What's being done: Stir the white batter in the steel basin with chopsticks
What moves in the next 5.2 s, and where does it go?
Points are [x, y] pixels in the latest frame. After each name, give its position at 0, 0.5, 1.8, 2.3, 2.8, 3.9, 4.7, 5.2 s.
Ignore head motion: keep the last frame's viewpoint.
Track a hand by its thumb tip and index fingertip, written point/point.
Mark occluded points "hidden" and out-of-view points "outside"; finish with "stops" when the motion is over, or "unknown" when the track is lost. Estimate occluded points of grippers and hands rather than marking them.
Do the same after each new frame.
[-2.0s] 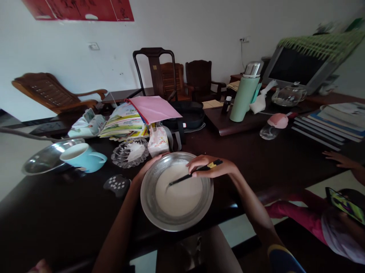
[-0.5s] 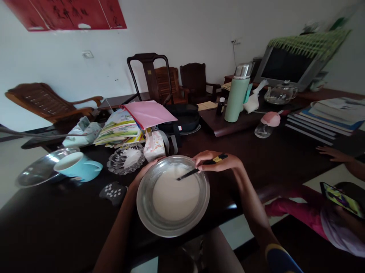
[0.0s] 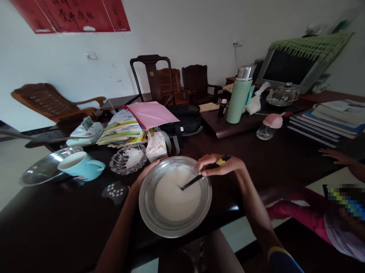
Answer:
black chopsticks with gold bands: [205, 174] [205, 175] [209, 166] [209, 172] [206, 176] [193, 173] [199, 180] [196, 181]
right hand: [200, 176]/[198, 177] [199, 178]/[197, 178] [201, 169]/[200, 172] [202, 173]/[201, 176] [199, 177]/[198, 178] [192, 176]/[189, 177] [196, 182]/[194, 184] [193, 182]/[193, 183]

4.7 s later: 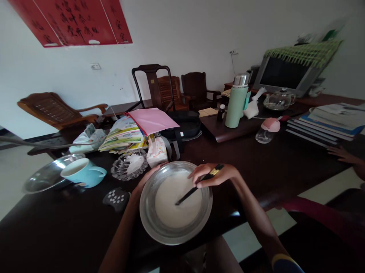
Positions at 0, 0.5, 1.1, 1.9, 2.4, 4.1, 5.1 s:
black chopsticks with gold bands: [199, 185] [196, 186] [190, 177] [204, 184] [198, 187] [204, 172] [207, 174]
right hand: [196, 187]/[194, 188] [194, 187]/[193, 188] [189, 179]/[187, 181] [201, 188]/[198, 189] [199, 189]/[195, 190] [199, 178]/[197, 180] [196, 175]/[202, 179]

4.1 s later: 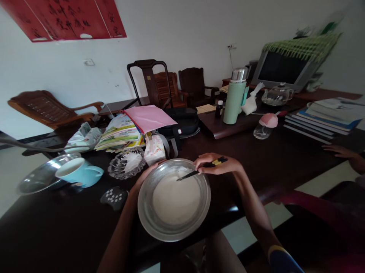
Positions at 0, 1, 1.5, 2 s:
black chopsticks with gold bands: [202, 169] [205, 172] [202, 174] [198, 179]

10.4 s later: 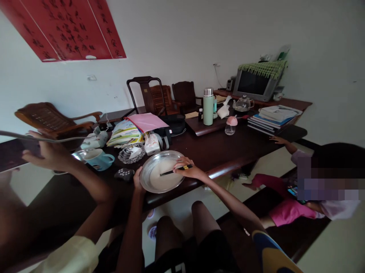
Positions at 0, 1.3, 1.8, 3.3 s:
black chopsticks with gold bands: [176, 171] [180, 162] [177, 163] [180, 173]
right hand: [175, 170]/[173, 171] [179, 163]/[177, 163] [176, 164]/[175, 165] [179, 173]/[177, 173]

